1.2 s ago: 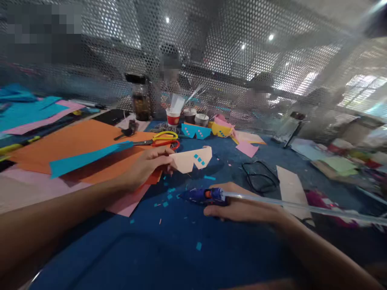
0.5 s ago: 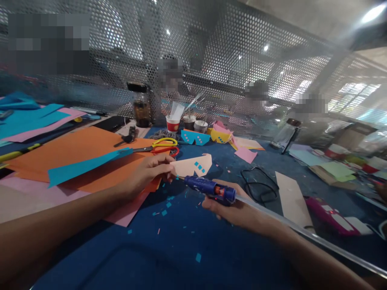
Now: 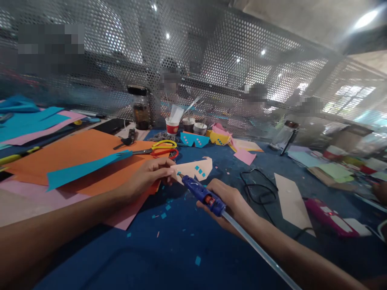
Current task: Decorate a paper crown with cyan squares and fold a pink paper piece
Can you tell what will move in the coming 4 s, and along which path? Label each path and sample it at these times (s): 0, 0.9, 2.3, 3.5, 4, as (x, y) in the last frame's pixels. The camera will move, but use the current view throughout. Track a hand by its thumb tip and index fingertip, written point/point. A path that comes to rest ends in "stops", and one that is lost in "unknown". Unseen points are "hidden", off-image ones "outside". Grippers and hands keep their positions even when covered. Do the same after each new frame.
blue hot glue gun: (203, 195) (198, 199) stops
right hand: (200, 205)/(206, 201) (215, 204)/(205, 201) (211, 202)/(203, 198) stops

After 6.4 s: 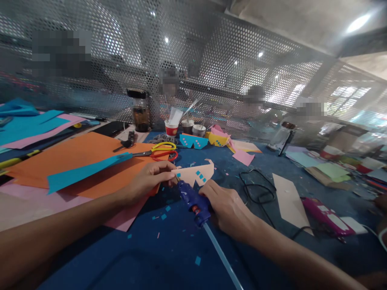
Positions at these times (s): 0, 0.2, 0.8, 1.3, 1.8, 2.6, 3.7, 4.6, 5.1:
blue hot glue gun: (194, 202) (195, 202) (197, 201) (197, 201) (200, 198) (230, 164) (228, 165) (230, 164) (233, 163)
left hand: (179, 174)/(177, 177) (179, 174)/(178, 176) (179, 174)/(177, 176) (179, 174)/(177, 177) (177, 175)/(176, 177) (175, 175)/(174, 177) (181, 178)/(175, 181) (177, 178)/(177, 179) (173, 162)/(173, 168)
right hand: (210, 205)/(201, 202) (208, 204)/(202, 202) (212, 205)/(202, 199) (210, 204)/(202, 198) (211, 202)/(203, 197) (213, 171)/(217, 174) (211, 173)/(213, 174) (213, 172)/(216, 173) (215, 171)/(218, 172)

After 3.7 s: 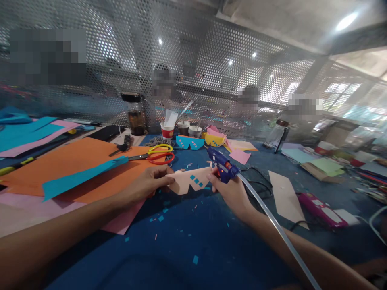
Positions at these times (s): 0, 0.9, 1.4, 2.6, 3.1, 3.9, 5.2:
peach paper crown cutout: (190, 179) (190, 179) (192, 176) (191, 176) (189, 168) stops
blue hot glue gun: (223, 164) (225, 163) (228, 162) (227, 162) (206, 187) (195, 197) (197, 196)
left hand: (177, 179)/(172, 182) (173, 179)/(174, 181) (169, 163)/(169, 170) (173, 175)/(171, 175) (172, 172)/(170, 172) stops
right hand: (207, 173)/(209, 173) (209, 172)/(212, 173) (211, 170)/(214, 172) (210, 170)/(213, 172) (197, 194)/(203, 192) (194, 206)/(195, 201) (196, 202)/(199, 201)

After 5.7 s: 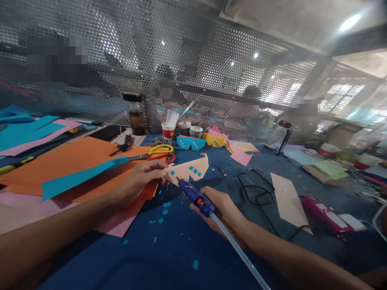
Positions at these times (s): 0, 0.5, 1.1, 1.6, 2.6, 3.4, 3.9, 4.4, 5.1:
blue hot glue gun: (197, 198) (197, 199) (196, 199) (196, 199) (196, 200) (195, 199) (196, 199) (198, 199) (215, 194)
right hand: (194, 206)/(199, 205) (196, 206)/(201, 206) (195, 206)/(203, 207) (195, 206)/(202, 206) (196, 206)/(202, 207) (198, 207)/(204, 209) (199, 207)/(203, 209) (199, 205)/(203, 206) (199, 197)/(203, 196)

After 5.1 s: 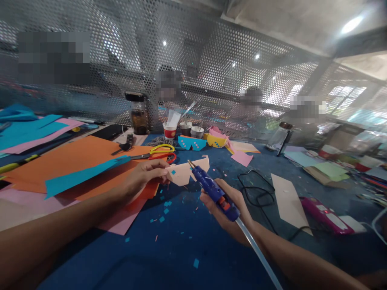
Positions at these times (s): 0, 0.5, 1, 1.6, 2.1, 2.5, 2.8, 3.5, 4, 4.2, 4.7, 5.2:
blue hot glue gun: (215, 193) (220, 193) (198, 208) (196, 216) (194, 219) (193, 219) (193, 219) (195, 214) (204, 201) (201, 202) (197, 202) (196, 201)
small cyan paper square: hidden hidden (166, 211) (166, 211) (166, 211) (166, 211) (166, 211) (165, 208) (177, 177) stops
right hand: (200, 197)/(204, 195) (201, 197)/(209, 197) (190, 222)/(200, 222) (192, 231)/(204, 227) (190, 237)/(201, 228) (190, 236)/(199, 227) (190, 234)/(198, 226) (189, 233)/(197, 223) (202, 209)/(206, 206) (207, 208)/(204, 206) stops

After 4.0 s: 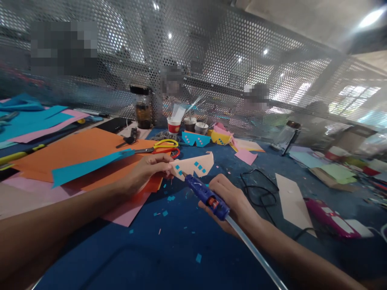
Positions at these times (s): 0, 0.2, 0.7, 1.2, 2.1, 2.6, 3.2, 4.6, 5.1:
blue hot glue gun: (207, 197) (205, 198) (201, 197) stops

